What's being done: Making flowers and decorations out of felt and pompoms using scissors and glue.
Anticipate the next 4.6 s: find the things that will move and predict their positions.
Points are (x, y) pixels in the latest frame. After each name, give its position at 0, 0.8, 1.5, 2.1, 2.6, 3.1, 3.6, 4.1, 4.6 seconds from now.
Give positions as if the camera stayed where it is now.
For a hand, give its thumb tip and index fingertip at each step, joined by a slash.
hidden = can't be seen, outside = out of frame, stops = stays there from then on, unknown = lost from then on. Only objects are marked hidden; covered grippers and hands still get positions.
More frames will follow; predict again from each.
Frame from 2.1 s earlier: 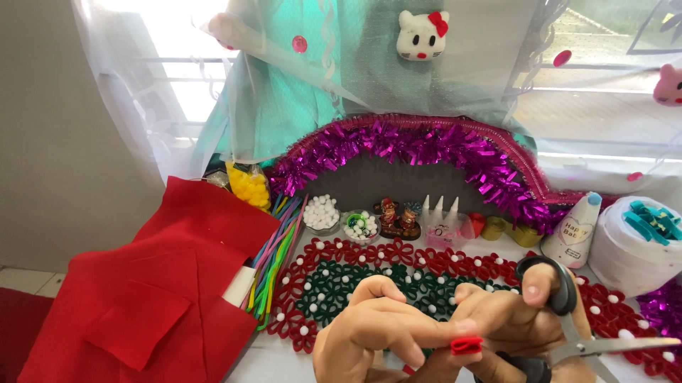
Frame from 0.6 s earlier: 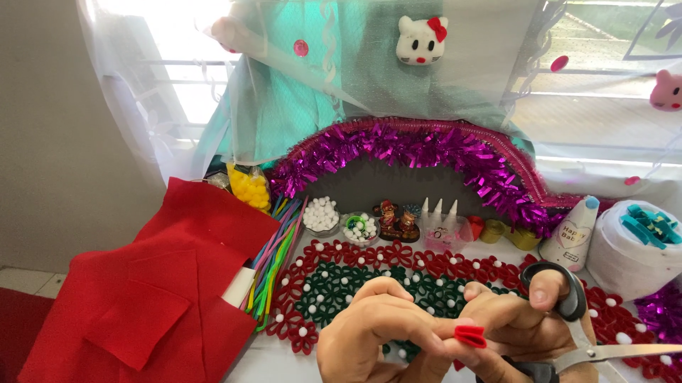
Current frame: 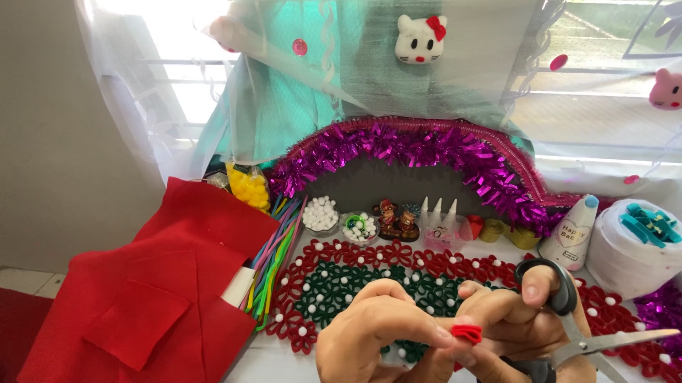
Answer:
black-handled scissors: (581, 346) (609, 348) (621, 352) (632, 356) (645, 359) (649, 364) (600, 366) (614, 369) (612, 359)
folded red felt strip: (466, 334) (474, 339) (478, 332) (473, 334) (480, 326) (486, 331) (473, 333) (474, 327) (476, 326)
left hand: (467, 350)/(444, 341) (475, 353)/(459, 309) (472, 339)/(466, 330) (466, 340)/(461, 334) (469, 336)/(473, 321) (478, 338)/(478, 325) (470, 326)/(472, 321) (482, 351)/(467, 321) (472, 338)/(468, 324)
right hand: (460, 351)/(519, 295) (482, 342)/(560, 328) (492, 338)/(578, 326) (488, 340)/(576, 326) (487, 329)/(554, 319) (483, 344)/(584, 340) (482, 341)/(559, 312) (507, 336)/(573, 312) (503, 335)/(558, 308)

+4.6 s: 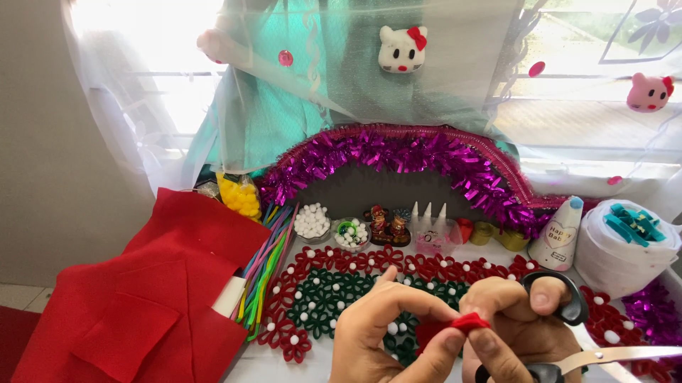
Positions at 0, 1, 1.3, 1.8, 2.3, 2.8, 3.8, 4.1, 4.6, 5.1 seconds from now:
black-handled scissors: (588, 356) (602, 367) (594, 335) (493, 277) (473, 284) stops
folded red felt strip: (456, 328) (462, 321) (461, 324) (442, 351) outside (441, 380) (443, 381) outside outside outside
left hand: (450, 340)/(445, 327) (439, 327)/(421, 328) (417, 344)/(438, 342) (456, 375)/(452, 352) (447, 372)/(453, 366) (447, 366)/outside (435, 379)/outside outside/(382, 354) (424, 372)/outside outside
right hand: (484, 337)/(537, 308) (483, 324)/(503, 321) (492, 321)/(544, 296) (452, 328)/(439, 281) (440, 339)/(423, 293) (435, 345)/(428, 298) (440, 358)/(425, 304) (447, 350)/(427, 299) (440, 347)/(423, 297) (436, 348)/(417, 301)

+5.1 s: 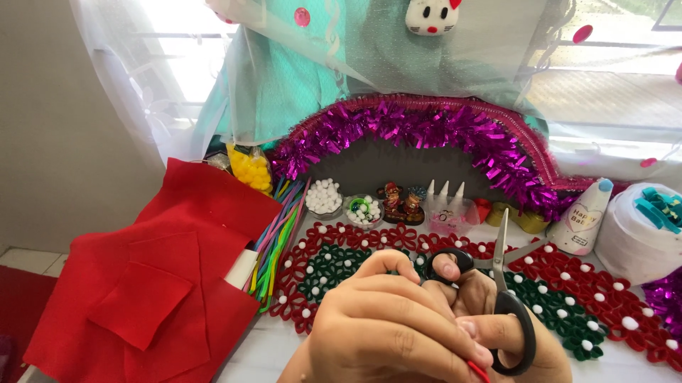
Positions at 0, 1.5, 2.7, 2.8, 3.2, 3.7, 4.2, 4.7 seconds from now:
black-handled scissors: (498, 266) (499, 267) (563, 352) (577, 363) (583, 367) (627, 363) (590, 315) (596, 365)
folded red felt strip: (477, 371) (479, 361) (441, 325) (444, 330) (448, 318) (471, 296) (464, 292) (445, 280)
left hand: (451, 374)/(472, 370) (475, 373)/(473, 381) (442, 332)/(372, 324) (446, 335)/(378, 321) (456, 326)/(405, 318) (460, 322)/(477, 329) (458, 299)/(465, 275) (441, 298)/(437, 251)
right hand: (459, 330)/(438, 281) (462, 330)/(440, 281) (447, 342)/(514, 301) (458, 346)/(531, 305) (458, 332)/(508, 309) (485, 326)/(531, 302) (484, 317)/(544, 277) (483, 324)/(533, 298)

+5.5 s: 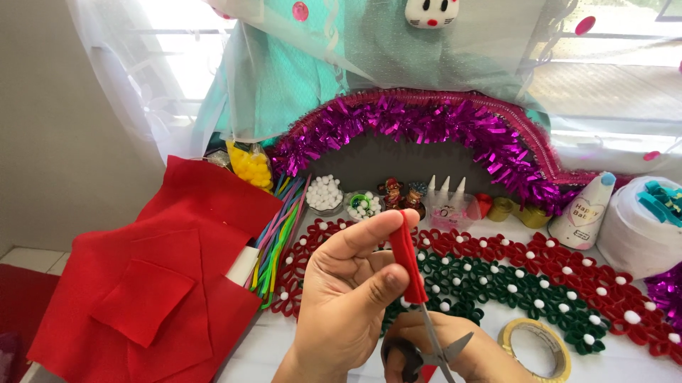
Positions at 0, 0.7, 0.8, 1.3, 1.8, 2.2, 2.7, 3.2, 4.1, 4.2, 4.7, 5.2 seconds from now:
black-handled scissors: (439, 359) (456, 360) (458, 359) (444, 360) (470, 358) (483, 353) (546, 334) (609, 363) (566, 326) (449, 342) (435, 351) (453, 349)
folded red felt strip: (408, 261) (431, 297) (440, 302) (423, 300) (450, 325) (458, 331) (464, 311) (457, 310) (433, 276) (411, 276) (420, 278) (431, 292)
left hand: (403, 278)/(396, 219) (429, 317)/(421, 270) (436, 327)/(430, 278) (425, 325)/(416, 281) (443, 347)/(439, 322) (446, 354)/(451, 331) (444, 333)/(478, 288) (431, 326)/(425, 259) (433, 296)/(420, 258) (409, 293)/(394, 246) (416, 295)/(404, 243) (437, 311)/(420, 269)
right hand: (400, 343)/(390, 363) (419, 377)/(407, 377) (420, 373)/(408, 372) (422, 377)/(430, 376) (431, 366)/(444, 364) (449, 360)/(459, 357) (457, 341)/(531, 277) (492, 332)/(573, 287) (485, 344)/(486, 305) (469, 336)/(426, 331) (413, 341)/(424, 335) (427, 356)/(425, 344)

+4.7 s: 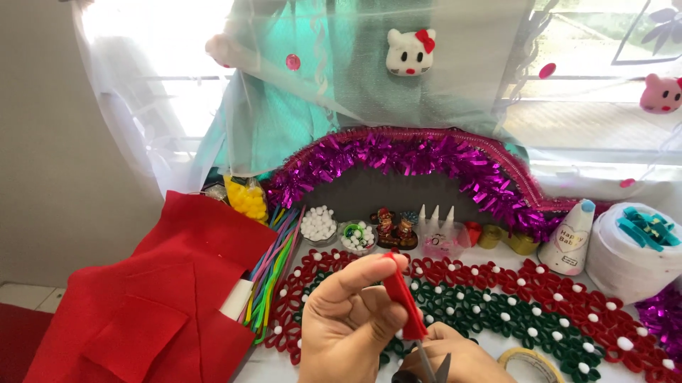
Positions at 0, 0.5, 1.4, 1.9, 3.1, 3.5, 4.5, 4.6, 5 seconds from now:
black-handled scissors: (430, 376) (448, 373) (458, 357) (472, 357) (577, 377) (461, 378) (490, 335) (490, 334) (482, 337)
folded red felt strip: (404, 299) (414, 311) (434, 335) (449, 341) (466, 364) outside (435, 371) stops
small red felt rectangle: outside outside outside outside outside (412, 379) (420, 345) (424, 344) (415, 342)
left hand: (401, 315)/(389, 267) (421, 330)/(403, 290) (437, 356)/(424, 325) (447, 370)/(439, 342) outside/(392, 285) outside/(405, 378) (399, 338)/(402, 325) (400, 342)/(405, 320) (396, 332)/(405, 326)
right hand: (408, 366)/(420, 359) (422, 381)/(421, 369) (445, 382)/(439, 349) (451, 379)/(447, 360) (477, 375)/(534, 325) outside/(463, 354) (438, 346)/(469, 318) (438, 343)/(470, 317) (436, 338)/(461, 312)

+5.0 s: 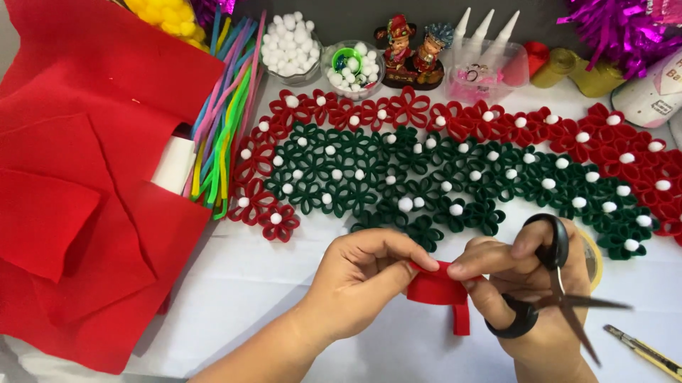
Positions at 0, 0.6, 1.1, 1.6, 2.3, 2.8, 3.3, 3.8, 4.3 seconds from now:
black-handled scissors: (559, 300) (535, 333) (518, 345) (560, 307) (538, 294) (530, 285) (528, 276) (517, 323) (532, 318)
left hand: (409, 271)/(427, 268) (428, 290)/(423, 271) (426, 289)/(424, 270) (425, 292)/(424, 266) (424, 284)/(427, 266) (423, 279)/(425, 265) (430, 288)/(429, 257) (412, 276)/(424, 272) (432, 298)/(436, 279)
right hand: (473, 285)/(525, 255) (462, 304)/(516, 271) (458, 311)/(506, 282) (463, 309)/(526, 271) (456, 295)/(516, 259) (450, 294)/(506, 258) (450, 291)/(501, 252) (444, 315)/(519, 273) (454, 306)/(526, 271)

